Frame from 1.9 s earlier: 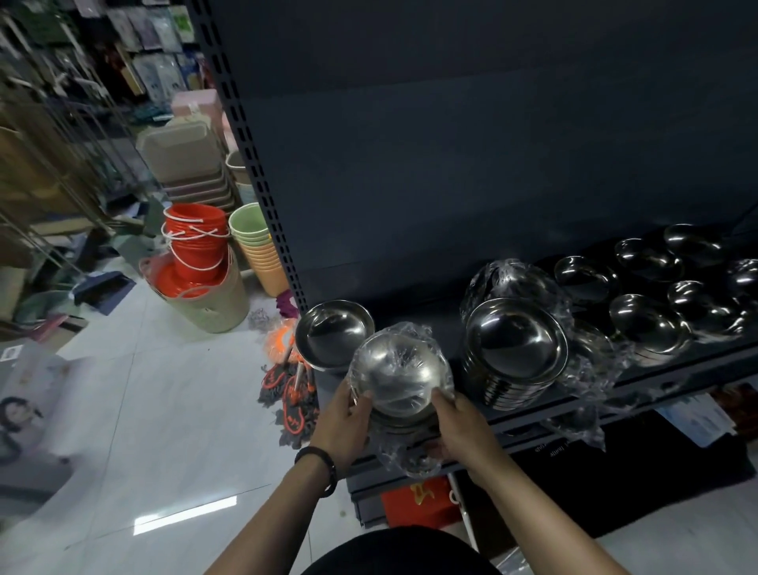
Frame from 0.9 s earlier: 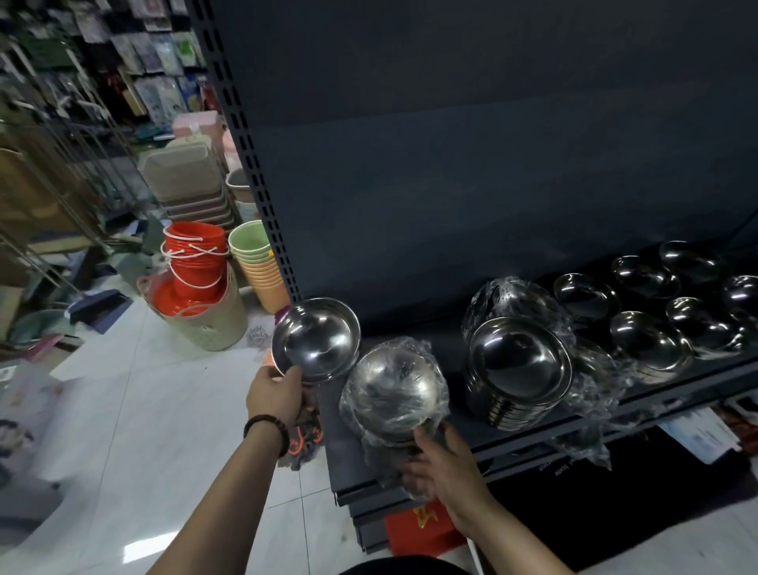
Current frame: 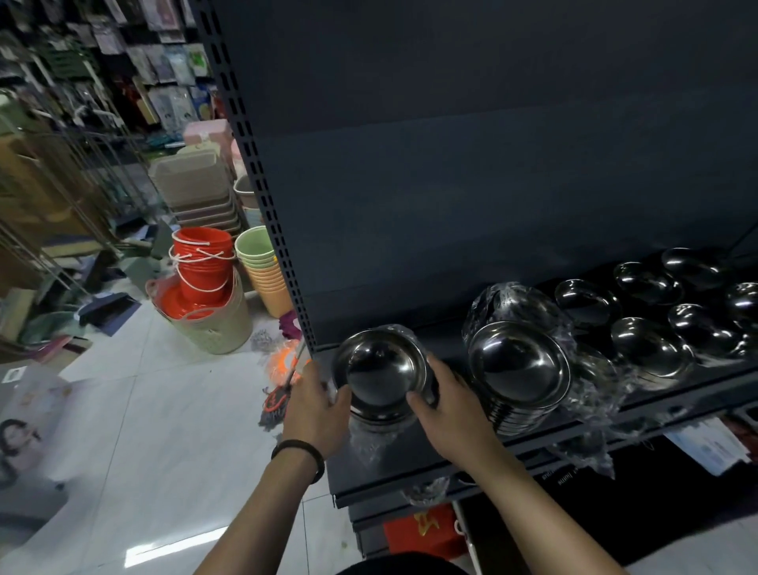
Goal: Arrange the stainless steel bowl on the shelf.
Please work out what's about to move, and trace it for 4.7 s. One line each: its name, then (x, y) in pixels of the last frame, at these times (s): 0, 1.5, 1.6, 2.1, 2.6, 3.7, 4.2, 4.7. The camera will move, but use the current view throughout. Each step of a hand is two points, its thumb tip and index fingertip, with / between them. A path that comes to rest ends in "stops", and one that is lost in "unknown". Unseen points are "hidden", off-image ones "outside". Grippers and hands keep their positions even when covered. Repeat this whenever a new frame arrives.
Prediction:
plastic-wrapped small steel bowls: (596, 382) (596, 382) (596, 382) (596, 382) (591, 371) (569, 371) (577, 370) (609, 384)
small steel bowl in printed plastic bag: (515, 312) (515, 312) (515, 312) (515, 312) (515, 312) (509, 315) (525, 300) (571, 323)
left hand: (347, 385)/(331, 364) (530, 488)/(534, 469) (557, 486)/(558, 467) (609, 449)/(613, 427) (620, 424)/(605, 419) (594, 402)/(591, 404) (604, 400)/(609, 417) (637, 399)/(618, 416)
right hand: (409, 391)/(425, 350) (573, 444)/(571, 432) (596, 446)/(590, 436) (673, 428)/(670, 427) (651, 391)/(646, 386) (565, 297)/(565, 304) (575, 275)/(572, 275) (637, 317)/(658, 332)

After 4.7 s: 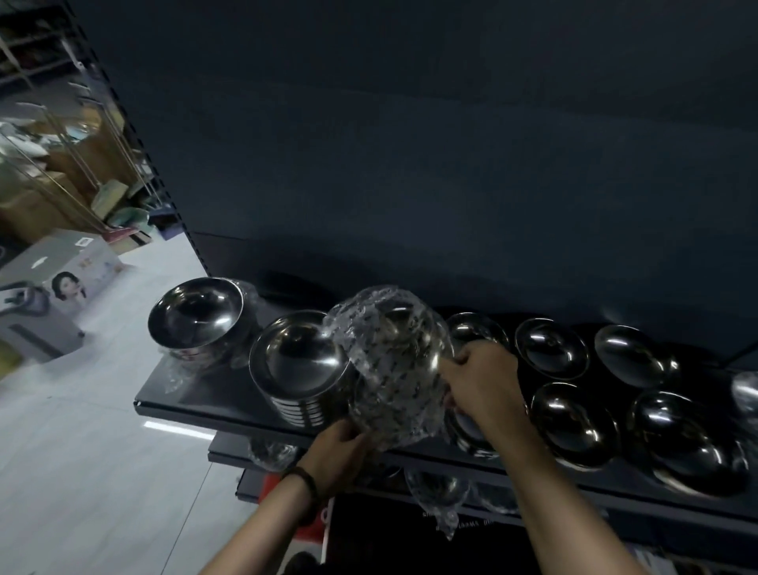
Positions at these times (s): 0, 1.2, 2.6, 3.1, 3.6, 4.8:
small steel bowl in printed plastic bag: (391, 341) (394, 374) (396, 379) (392, 352) (389, 353) (387, 346)
small steel bowl: (476, 338) (476, 338) (464, 327) (400, 371) stops
left hand: (377, 434)/(371, 446) (366, 413)/(360, 414) (378, 433)/(368, 378) (381, 428)/(373, 413) (387, 400)/(364, 408) (382, 395)/(386, 424)
right hand: (444, 359)/(453, 383) (434, 392)/(439, 399) (490, 330)/(508, 334) (436, 376)/(444, 414) (420, 393)/(422, 396) (414, 390)/(437, 354)

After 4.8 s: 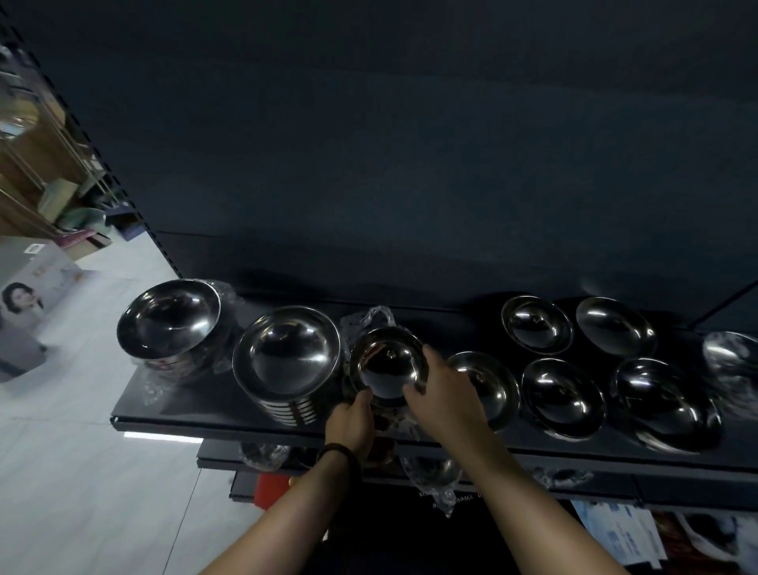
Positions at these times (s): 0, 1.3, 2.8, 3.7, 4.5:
plastic-wrapped small steel bowls: (386, 401) (375, 364) stops
small steel bowl in printed plastic bag: (375, 337) (359, 310) stops
small steel bowl: (388, 364) (378, 327) stops
short stack of small steel bowls: (484, 389) (480, 392) (513, 406) (500, 400) (514, 397)
small steel bowl: (563, 397) (563, 397) (601, 404) (574, 397) (571, 395)
left hand: (374, 387)/(380, 416) (450, 427)/(440, 399) (515, 437)/(473, 384) (467, 417)/(457, 387) (514, 398)/(510, 377)
right hand: (407, 380)/(427, 341) (499, 409)/(506, 430) (601, 418)/(592, 418) (584, 408)/(578, 416) (650, 332)/(656, 329)

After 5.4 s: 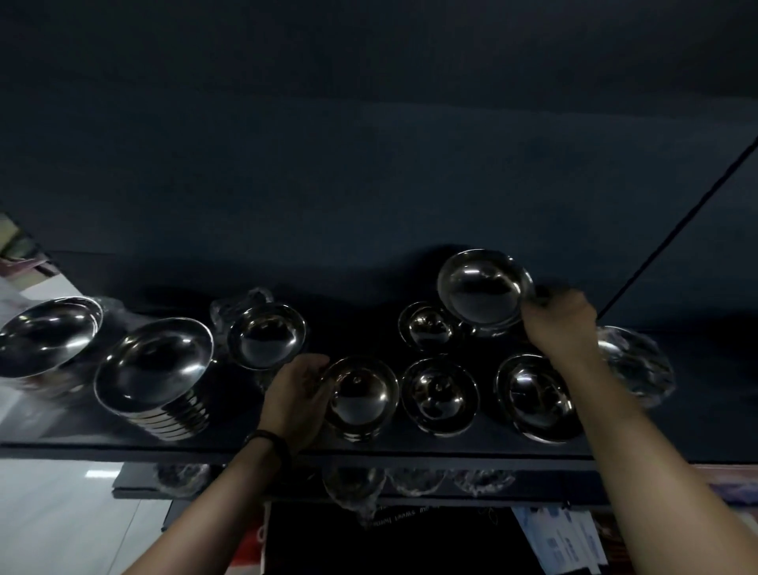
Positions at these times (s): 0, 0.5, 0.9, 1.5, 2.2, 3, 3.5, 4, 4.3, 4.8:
short stack of small steel bowls: (360, 397) (351, 422) (352, 423) (340, 415) (332, 412) stops
small steel bowl: (439, 395) (439, 395) (439, 395) (439, 395) (439, 395) (442, 325) (436, 319) (436, 321) (429, 353) (428, 368)
small steel bowl: (428, 326) (428, 326) (428, 326) (428, 326) (428, 326) (428, 326) (428, 326) (434, 344) (427, 377) (423, 397)
brushed steel bowl: (486, 289) (356, 374) (356, 381) (340, 373) stops
left hand: (331, 380)/(334, 375) (316, 370)/(318, 359) (322, 384)/(326, 365) (309, 381)/(311, 361) (400, 430)/(409, 413) (422, 409)/(424, 369) (417, 433)/(422, 403) (409, 418)/(412, 395) (408, 431)/(417, 408) (429, 455)/(440, 422)
right hand: (525, 288)/(524, 309) (397, 385)/(392, 402) (390, 379)/(386, 403) (373, 376)/(369, 402) (454, 418)/(468, 433) (460, 351)/(454, 354) (446, 328)/(448, 333) (447, 332)/(449, 343) (442, 368)/(450, 379) (464, 403)/(460, 424)

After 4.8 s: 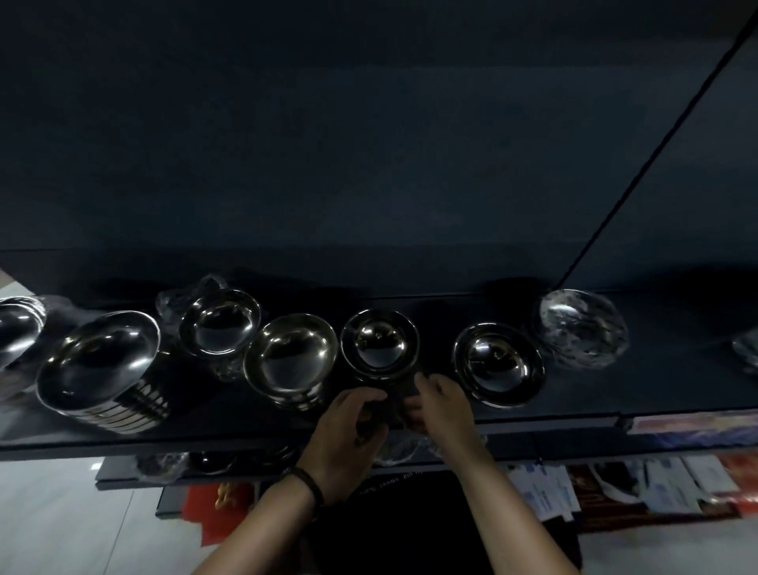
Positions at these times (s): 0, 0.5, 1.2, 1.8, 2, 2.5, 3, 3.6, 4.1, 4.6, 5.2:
short stack of small steel bowls: (297, 396) (297, 396) (297, 396) (297, 396) (292, 394) (300, 396) (296, 373) stops
brushed steel bowl: (291, 354) (291, 354) (291, 354) (291, 354) (291, 356) (293, 353) (306, 330) (477, 314) (471, 337) stops
shiny steel bowl: (499, 364) (499, 364) (502, 366) (480, 341) (481, 348) (481, 348) (481, 348) (481, 348) (478, 366) (474, 365) (468, 363)
left hand: (380, 428)/(388, 396) (425, 463)/(431, 443) (476, 422)/(457, 389) (440, 400)/(436, 393) (336, 392)/(327, 406) (276, 373)/(266, 377) (301, 366)/(280, 352) (459, 360)/(467, 337) (464, 376)/(458, 362) (470, 379)/(461, 348) (458, 440)/(449, 437)
right hand: (416, 376)/(415, 396) (519, 448)/(508, 459) (525, 374)/(531, 401) (512, 364)/(511, 370) (480, 391)/(474, 403) (320, 372)/(323, 375) (342, 355)/(337, 348) (518, 320)/(522, 316) (507, 337)/(505, 343) (506, 340)/(503, 347) (490, 428)/(489, 429)

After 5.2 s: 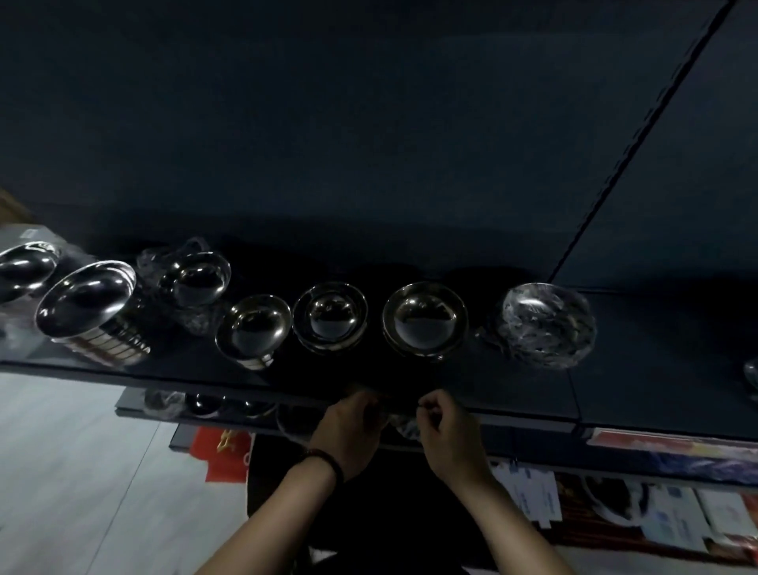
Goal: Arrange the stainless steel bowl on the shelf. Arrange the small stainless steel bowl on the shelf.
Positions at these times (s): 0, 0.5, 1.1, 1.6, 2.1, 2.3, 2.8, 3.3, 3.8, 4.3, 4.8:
left hand: (384, 415)/(379, 412) (324, 480)/(328, 479) (267, 524)/(273, 516) (300, 508)/(307, 500) (349, 449)/(353, 444) (361, 440)/(361, 436) (375, 439)/(374, 434) (330, 510)/(331, 504) (344, 479)/(347, 462) (349, 442)/(356, 432) (356, 439)/(359, 438)
right hand: (421, 409)/(420, 411) (384, 476)/(393, 464) (342, 535)/(362, 515) (373, 519)/(384, 500) (391, 448)/(394, 435) (400, 438)/(399, 430) (400, 436)/(407, 431) (385, 488)/(393, 488) (397, 476)/(405, 466) (409, 440)/(409, 434) (423, 453)/(418, 447)

